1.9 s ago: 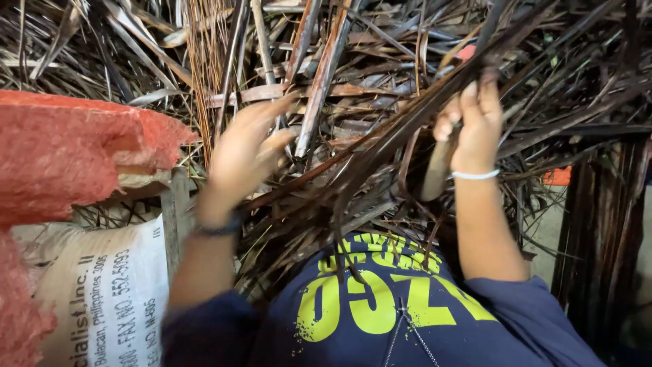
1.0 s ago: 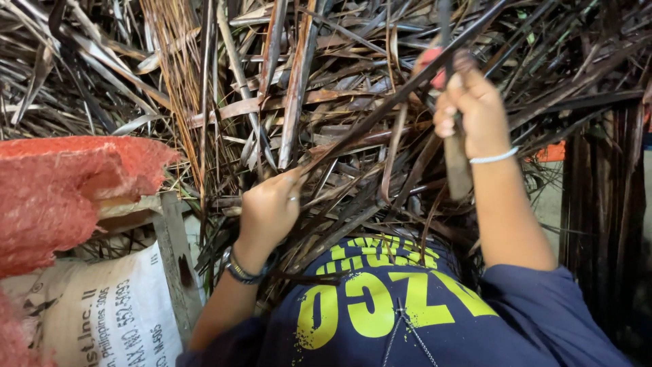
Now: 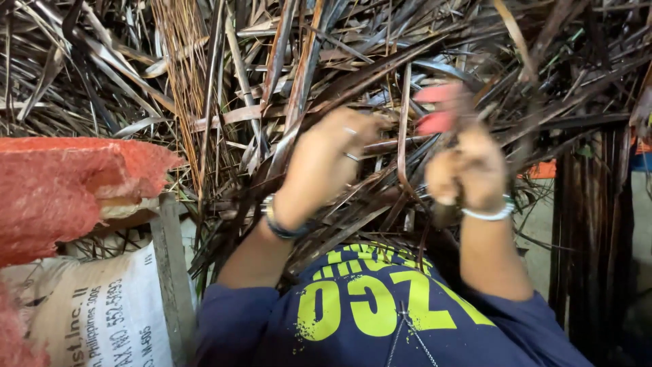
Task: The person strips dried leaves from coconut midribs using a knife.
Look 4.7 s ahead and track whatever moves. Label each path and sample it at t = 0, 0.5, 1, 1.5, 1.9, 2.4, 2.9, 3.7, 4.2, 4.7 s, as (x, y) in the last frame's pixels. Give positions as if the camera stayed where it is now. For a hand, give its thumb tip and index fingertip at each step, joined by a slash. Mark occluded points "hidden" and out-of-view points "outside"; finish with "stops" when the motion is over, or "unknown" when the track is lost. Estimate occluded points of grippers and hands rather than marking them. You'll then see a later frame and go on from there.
curved knife with wooden handle: (458, 138) (565, 133) (391, 153) (383, 154) (379, 162) (384, 163) (389, 154) (378, 165) (376, 167) (377, 180)
thin coconut leaflet midrib: (433, 107) (420, 125) (411, 138) (413, 139) (408, 131) (410, 147) (415, 137) (410, 142) (408, 141) (417, 135)
long dark brown leaf strip: (351, 87) (336, 118) (337, 124) stops
left hand: (353, 137)/(376, 131) (279, 171)/(275, 168) (350, 181)/(358, 151) (358, 177)/(364, 145) (348, 163)/(353, 154) (316, 163)/(327, 173) (339, 181)/(345, 178) (354, 169)/(364, 171) (358, 167)/(360, 177) (366, 174)/(373, 180)
right hand: (442, 157)/(432, 97) (401, 162)/(385, 139) (401, 160)/(387, 138) (388, 162)/(376, 146) (382, 163)/(371, 139) (388, 152)/(382, 134) (391, 157)/(383, 136) (384, 170)/(366, 152) (387, 174)/(371, 153) (389, 185)/(368, 167)

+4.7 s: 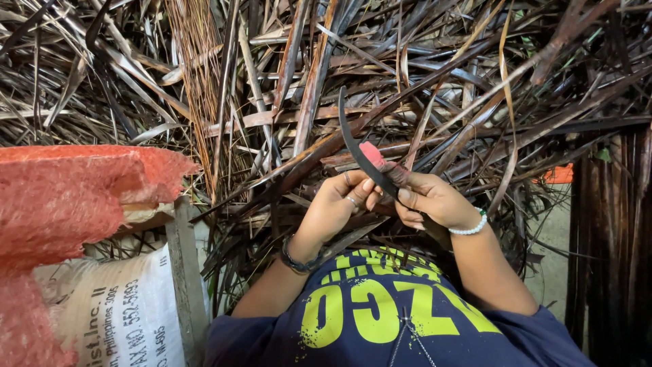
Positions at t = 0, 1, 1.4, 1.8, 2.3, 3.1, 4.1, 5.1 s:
curved knife with wooden handle: (387, 186) (385, 170) (382, 188) (378, 194) (400, 167) (383, 188) (461, 138) (373, 197)
thin coconut leaflet midrib: (428, 141) (421, 136) (421, 144) (413, 161) (412, 158) (405, 164) (399, 157) (396, 165)
left hand: (376, 180)/(383, 186) (360, 179)/(367, 181) (363, 184)/(374, 190) (364, 186)/(371, 196) (361, 188)/(368, 202) (353, 198)/(362, 210) (338, 215)/(333, 210) (344, 204)/(353, 211)
right hand: (399, 191)/(378, 172) (396, 177)/(395, 184) (395, 193)/(385, 188) (386, 197)/(367, 187) (407, 178)/(400, 176) (393, 198)/(382, 189) (454, 133)/(455, 144) (377, 202)/(356, 193)

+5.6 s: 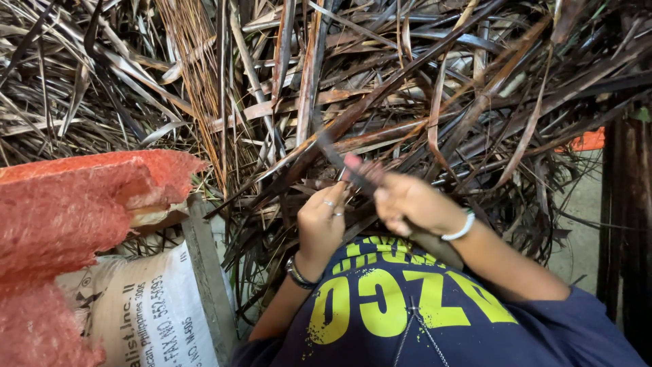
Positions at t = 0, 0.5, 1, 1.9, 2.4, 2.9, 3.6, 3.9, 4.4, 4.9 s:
curved knife with wooden handle: (369, 187) (443, 131) (405, 151) (441, 123) (432, 126) (383, 166) (468, 123) (459, 113) (420, 139) (422, 140)
thin coconut leaflet midrib: (392, 151) (399, 137) (391, 144) (403, 134) (403, 124) (400, 120) (421, 125) (417, 126) (403, 131) (408, 130)
left hand: (345, 192)/(346, 182) (333, 194)/(337, 186) (343, 190)/(349, 185) (335, 201)/(339, 222) (345, 188)/(355, 189) (345, 185)/(357, 191) (328, 195)/(335, 206) (331, 199)/(339, 210) (349, 194)/(358, 190) (354, 190)/(364, 188)
right hand: (377, 191)/(363, 185) (442, 126)/(431, 117) (406, 153)/(390, 125) (443, 122)/(426, 98) (433, 123)/(414, 116) (393, 169)/(375, 150) (472, 119)/(460, 107) (464, 116)/(453, 98) (424, 142)/(407, 134) (422, 139)/(402, 130)

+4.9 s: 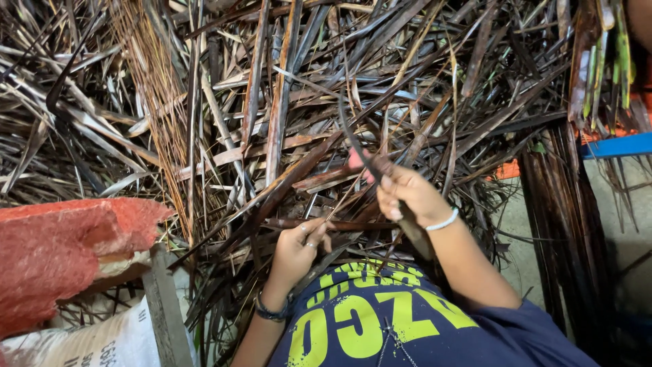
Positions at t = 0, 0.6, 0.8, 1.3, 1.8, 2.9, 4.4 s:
curved knife with wooden handle: (379, 178) (366, 189) (367, 189) (368, 186) (378, 177) (343, 209) (411, 151)
thin coconut leaflet midrib: (367, 171) (363, 174) (364, 173) (364, 172) (365, 172) (355, 180) (362, 183)
left hand: (324, 228)/(333, 226) (326, 226)/(335, 232) (326, 227)/(336, 233) (327, 225)/(337, 232) (326, 229)/(336, 235) (332, 209)/(341, 220) (306, 237)/(315, 243)
right hand: (379, 178)/(361, 172) (372, 192)/(355, 178) (372, 190)/(353, 177) (374, 189)/(357, 177) (382, 175)/(365, 173) (351, 212)/(333, 198) (414, 148)/(401, 135)

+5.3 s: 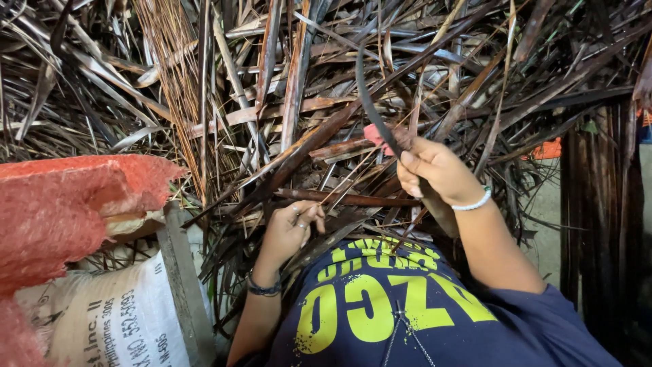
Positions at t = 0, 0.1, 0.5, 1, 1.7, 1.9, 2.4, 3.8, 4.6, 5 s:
curved knife with wooden handle: (396, 150) (412, 133) (400, 154) (449, 123) (450, 122) (447, 133) (431, 144) (525, 96) (374, 171) (362, 189)
thin coconut leaflet midrib: (375, 153) (376, 150) (374, 155) (377, 158) (401, 138) (407, 146) (408, 148) (388, 157) (372, 147) (368, 159)
left hand: (318, 207)/(324, 214) (313, 209)/(320, 219) (316, 210)/(323, 218) (295, 226)/(302, 228) (340, 194)/(346, 182) (352, 184)/(361, 180) (349, 189)/(360, 197) (283, 242)/(282, 251) (349, 183)/(357, 191) (345, 185)/(353, 195)
right hand: (401, 156)/(390, 157) (416, 151)/(410, 145) (403, 159)/(384, 141) (452, 122)/(444, 96) (456, 125)/(451, 94) (452, 133)/(444, 102) (437, 148)/(418, 116) (513, 104)/(542, 65) (384, 176)/(367, 157) (371, 192)/(350, 183)

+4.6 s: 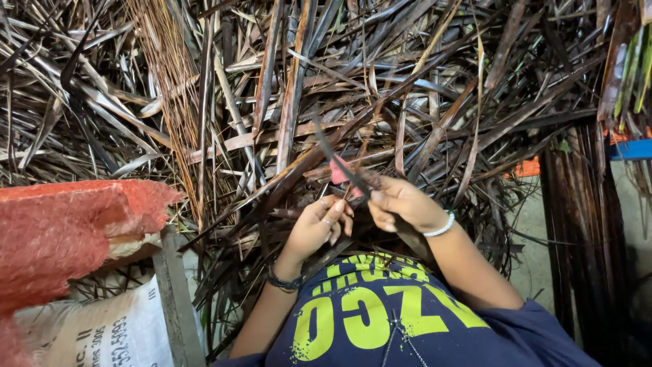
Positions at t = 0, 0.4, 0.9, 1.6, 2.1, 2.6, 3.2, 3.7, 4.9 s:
curved knife with wooden handle: (365, 190) (353, 206) (430, 151) (401, 162) (359, 197) (408, 161) (394, 174) (563, 127) (405, 163)
thin coconut leaflet midrib: (362, 168) (359, 179) (375, 165) (374, 168) (368, 171) (370, 167) (368, 177) (367, 184) (388, 178)
left hand: (342, 202)/(350, 210) (338, 204)/(346, 213) (331, 215)/(337, 211) (324, 211)/(330, 208) (333, 208)/(338, 203) (308, 219)/(315, 213) (306, 223)/(319, 222) (180, 248)/(184, 241) (367, 273)/(383, 274)
right hand: (374, 195)/(357, 177) (362, 209)/(342, 202) (434, 147)/(425, 127) (406, 162)/(400, 156) (364, 197)/(345, 179) (401, 171)/(401, 172) (390, 186)/(395, 178) (591, 85)/(566, 74) (403, 168)/(397, 164)

